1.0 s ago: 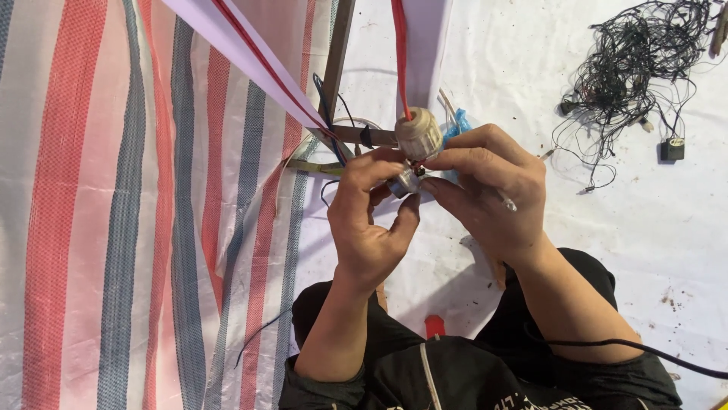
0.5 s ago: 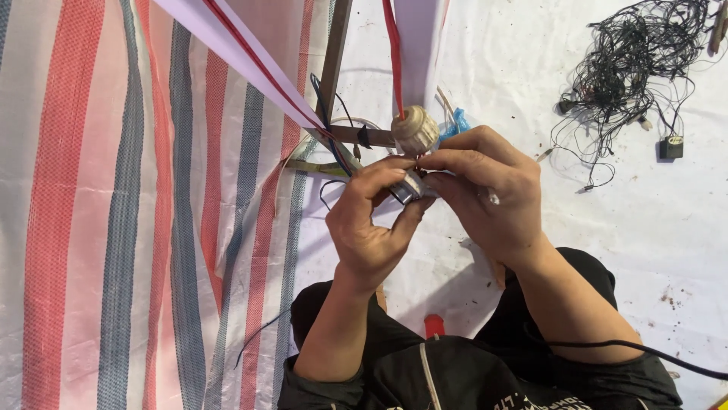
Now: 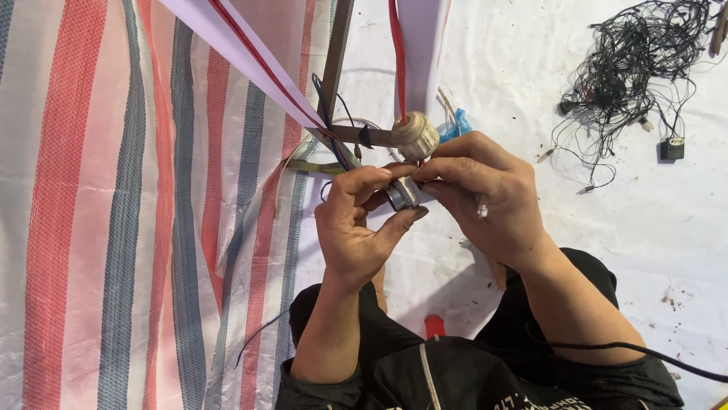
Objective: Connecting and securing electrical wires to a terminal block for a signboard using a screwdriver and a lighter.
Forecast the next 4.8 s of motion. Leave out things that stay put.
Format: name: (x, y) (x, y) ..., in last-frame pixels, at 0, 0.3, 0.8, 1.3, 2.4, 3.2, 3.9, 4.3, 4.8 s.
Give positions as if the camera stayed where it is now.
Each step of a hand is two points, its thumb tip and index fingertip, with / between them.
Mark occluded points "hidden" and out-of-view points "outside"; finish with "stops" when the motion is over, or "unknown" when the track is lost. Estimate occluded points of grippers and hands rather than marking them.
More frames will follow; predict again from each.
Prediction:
small metal and white socket terminal block: (403, 192) (401, 194) (404, 196) (409, 194) (404, 184) (406, 180) (405, 172) (399, 167) (412, 171)
tester screwdriver with clear handle: (482, 207) (471, 214) (487, 211) (476, 244) (488, 181) (485, 185) (530, 154) (452, 189) (436, 188)
left hand: (423, 218)/(384, 177) (416, 219)/(380, 176) (412, 221)/(393, 187) (411, 214)/(406, 177) (415, 196)/(410, 170) (407, 191)/(408, 159) (400, 186)/(400, 150) (405, 185)/(396, 145) (419, 190)/(414, 157)
right hand: (426, 189)/(418, 174) (422, 194)/(416, 180) (420, 199)/(420, 191) (420, 202)/(421, 206) (414, 188)/(423, 185) (416, 180)/(422, 177) (528, 193)/(527, 125) (462, 203)/(448, 179) (442, 196)/(431, 169)

